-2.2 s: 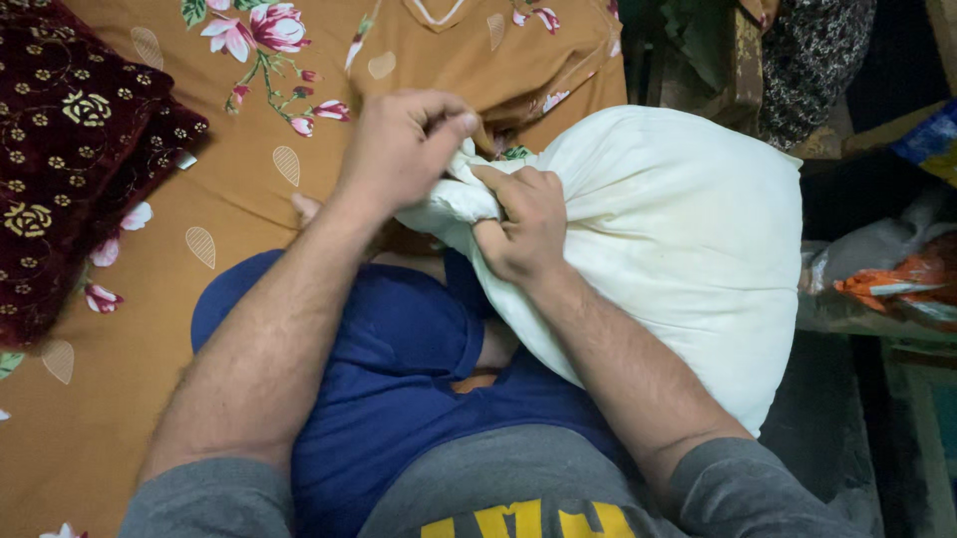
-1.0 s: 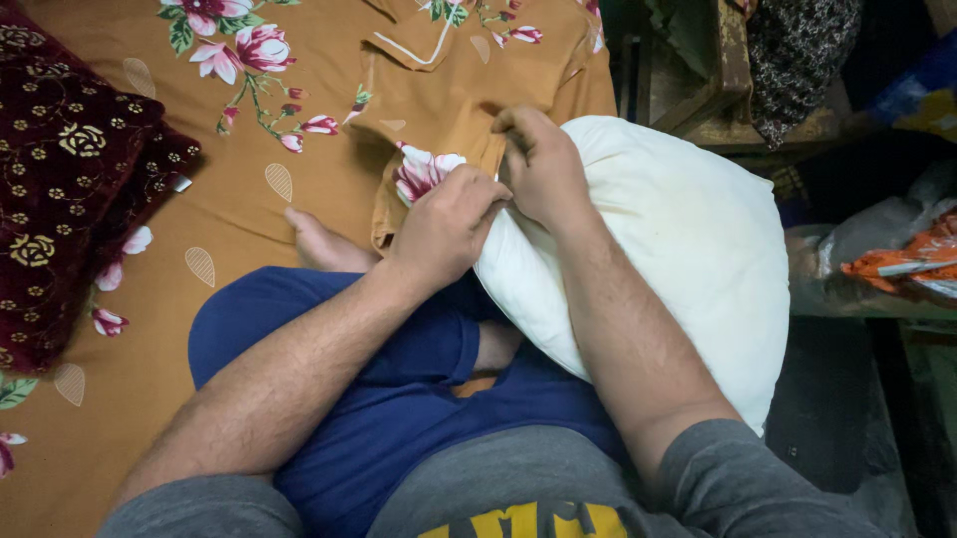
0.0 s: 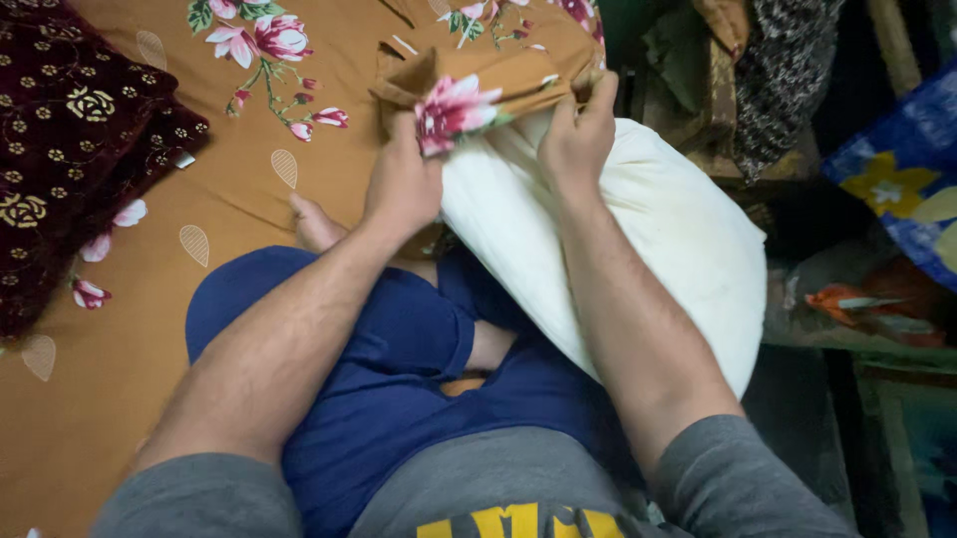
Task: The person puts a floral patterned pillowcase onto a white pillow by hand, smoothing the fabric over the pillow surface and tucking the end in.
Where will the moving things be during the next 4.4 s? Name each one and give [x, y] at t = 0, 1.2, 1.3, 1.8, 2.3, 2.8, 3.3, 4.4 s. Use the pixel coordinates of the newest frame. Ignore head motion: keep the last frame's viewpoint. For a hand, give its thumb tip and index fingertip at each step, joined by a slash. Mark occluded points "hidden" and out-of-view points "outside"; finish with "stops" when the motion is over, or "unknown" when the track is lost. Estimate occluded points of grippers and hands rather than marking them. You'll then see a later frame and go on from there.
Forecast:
white pillow: [628, 247] [477, 241] [475, 242] [478, 242] [478, 239] [482, 244] [483, 250] [486, 282]
orange-brown floral pillowcase: [486, 72] [447, 48] [448, 47] [458, 49] [461, 40] [463, 42] [458, 44] [505, 76]
left hand: [432, 157]/[419, 126] [380, 89]/[365, 84] [360, 90]/[360, 74] [367, 101]/[358, 91] [374, 87]/[360, 83] [393, 108]/[366, 108] [388, 92]/[373, 102] [408, 108]/[411, 90]
right hand: [569, 96]/[576, 88] [536, 94]/[531, 82] [530, 89]/[524, 79] [529, 84]/[535, 76] [543, 77]/[540, 79] [550, 102]/[547, 94] [533, 114]/[539, 106] [595, 143]/[590, 133]

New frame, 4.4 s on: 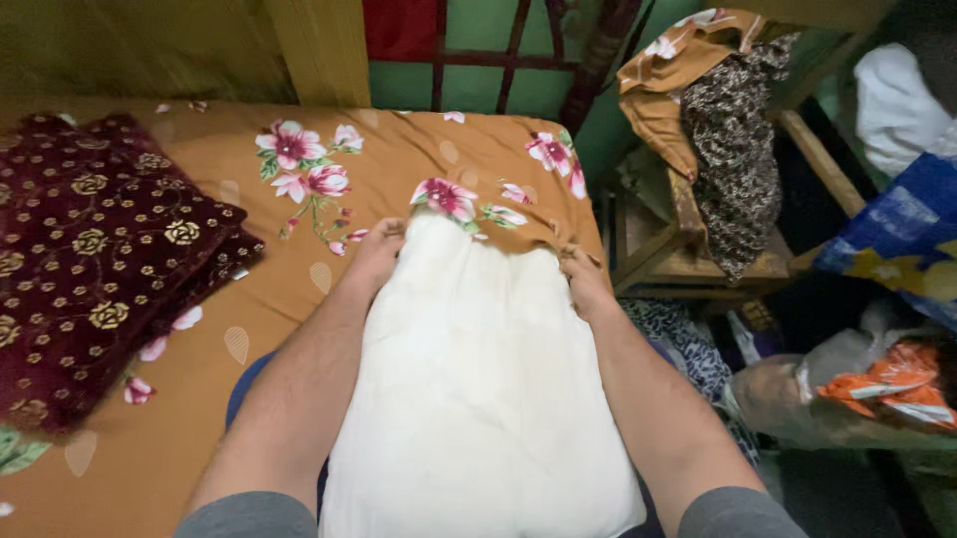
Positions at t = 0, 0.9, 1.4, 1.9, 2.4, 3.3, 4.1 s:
white pillow: [478, 381] [465, 395] [464, 407] [467, 403] [464, 414] [458, 438] [457, 412]
orange-brown floral pillowcase: [486, 206] [481, 196] [475, 212] [490, 212] [476, 230] [478, 247] [465, 221]
left hand: [409, 232]/[412, 219] [377, 221]/[379, 216] [413, 228]/[403, 219] [399, 233]/[400, 231] [414, 259]/[413, 241] [389, 220]/[390, 217] [391, 241]/[394, 236]
right hand: [564, 254]/[560, 246] [582, 247]/[579, 242] [531, 269]/[549, 271] [584, 263]/[583, 237] [533, 273]/[534, 263] [500, 344]/[520, 332] [538, 268]/[529, 252]

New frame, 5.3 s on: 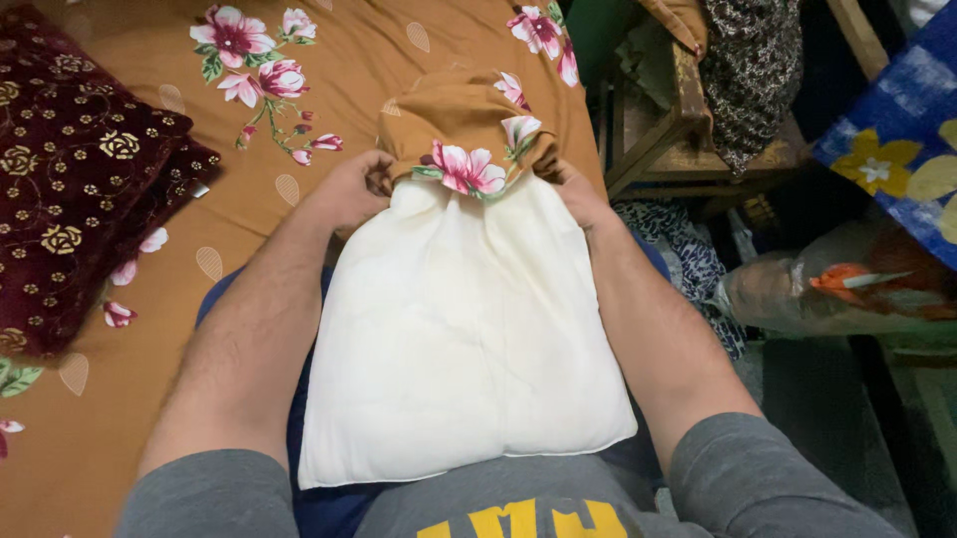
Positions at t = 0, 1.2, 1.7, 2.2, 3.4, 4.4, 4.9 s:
white pillow: [464, 329] [463, 326] [469, 333] [471, 333] [465, 270] [462, 282] [426, 272]
orange-brown floral pillowcase: [464, 131] [474, 135] [480, 130] [472, 143] [472, 116] [483, 111] [497, 130]
left hand: [400, 206]/[403, 174] [376, 185]/[382, 173] [388, 173]/[399, 181] [382, 244]/[411, 215] [402, 162]/[423, 160] [409, 181]/[402, 166] [422, 178]/[419, 164]
right hand: [527, 184]/[525, 168] [550, 170]/[558, 155] [540, 177]/[538, 166] [542, 209]/[523, 183] [550, 161]/[530, 163] [522, 199]/[509, 189] [538, 203]/[529, 191]

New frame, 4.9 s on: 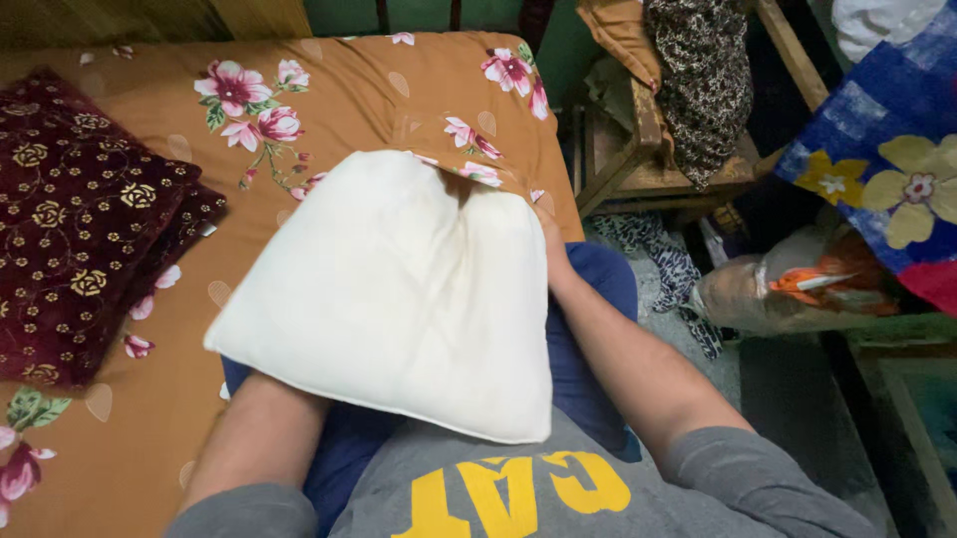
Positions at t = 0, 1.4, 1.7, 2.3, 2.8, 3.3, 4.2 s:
white pillow: [411, 291] [429, 381] [426, 381] [432, 363] [417, 17] [414, 7] outside
orange-brown floral pillowcase: [471, 157] [434, 241] [431, 242] [450, 229] [436, 172] [423, 164] [417, 135]
left hand: [404, 204]/[400, 191] [333, 327]/[340, 328] [334, 367]/[350, 346] [301, 308]/[326, 283] [176, 21]/[188, 24] outside outside
right hand: [513, 222]/[505, 211] [537, 328]/[532, 330] [541, 352]/[540, 334] [524, 324]/[523, 305] [599, 9]/[580, 10] [598, 6]/[577, 7] outside

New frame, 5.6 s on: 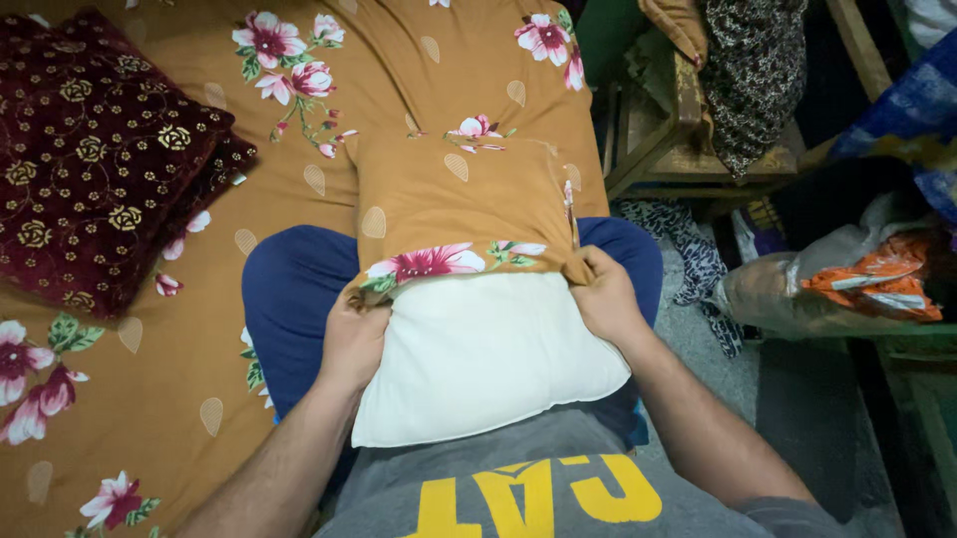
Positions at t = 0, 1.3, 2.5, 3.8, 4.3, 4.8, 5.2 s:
white pillow: [478, 341] [484, 358] [486, 441] outside [465, 374] [441, 386] [441, 304]
orange-brown floral pillowcase: [464, 206] [484, 235] [475, 282] [482, 52] [478, 220] [465, 253] [466, 211]
left hand: [387, 307]/[391, 278] [369, 310]/[338, 320] [357, 421]/[334, 431] unknown
right hand: [568, 282]/[564, 268] [578, 311]/[597, 313] [616, 379]/[633, 377] outside [600, 273]/[611, 255] [528, 429]/[510, 420] [523, 401]/[508, 368]

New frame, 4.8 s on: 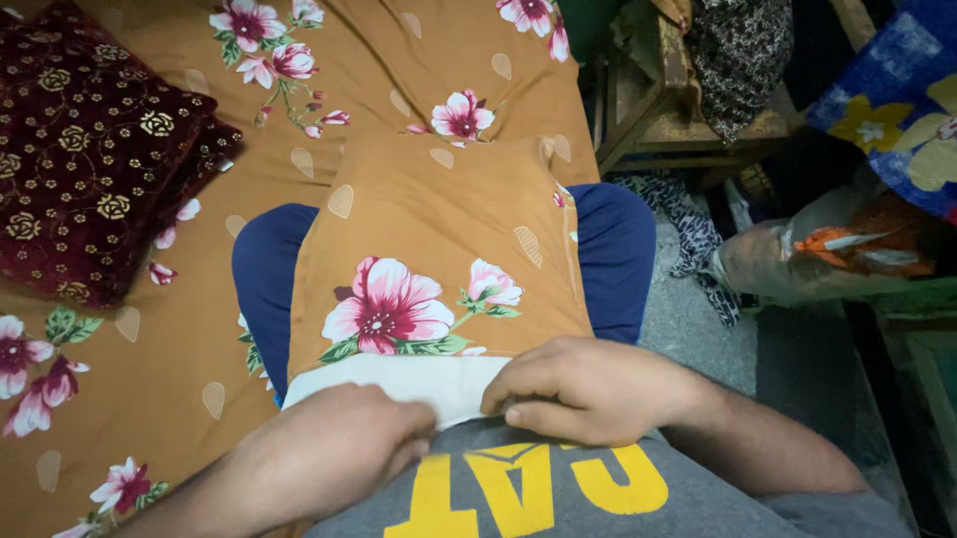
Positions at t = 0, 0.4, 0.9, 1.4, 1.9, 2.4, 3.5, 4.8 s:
white pillow: [426, 386] [420, 302] [423, 183] [432, 216] [444, 191] [452, 362] [444, 277] outside
orange-brown floral pillowcase: [441, 247] [438, 203] [432, 240] [436, 162] [435, 260] [447, 245] [453, 251] [462, 84]
left hand: [418, 454]/[411, 448] [426, 396]/[417, 337] [437, 275]/[428, 227] [421, 257]/[418, 241] [237, 260]/[265, 249] [358, 421]/[364, 437] [280, 300]/[288, 324] outside
right hand: [515, 424]/[497, 416] [510, 395]/[495, 362] [477, 285]/[487, 208] [473, 286]/[475, 252] [623, 353]/[639, 318] [600, 360]/[578, 392] [699, 266]/[679, 282] outside

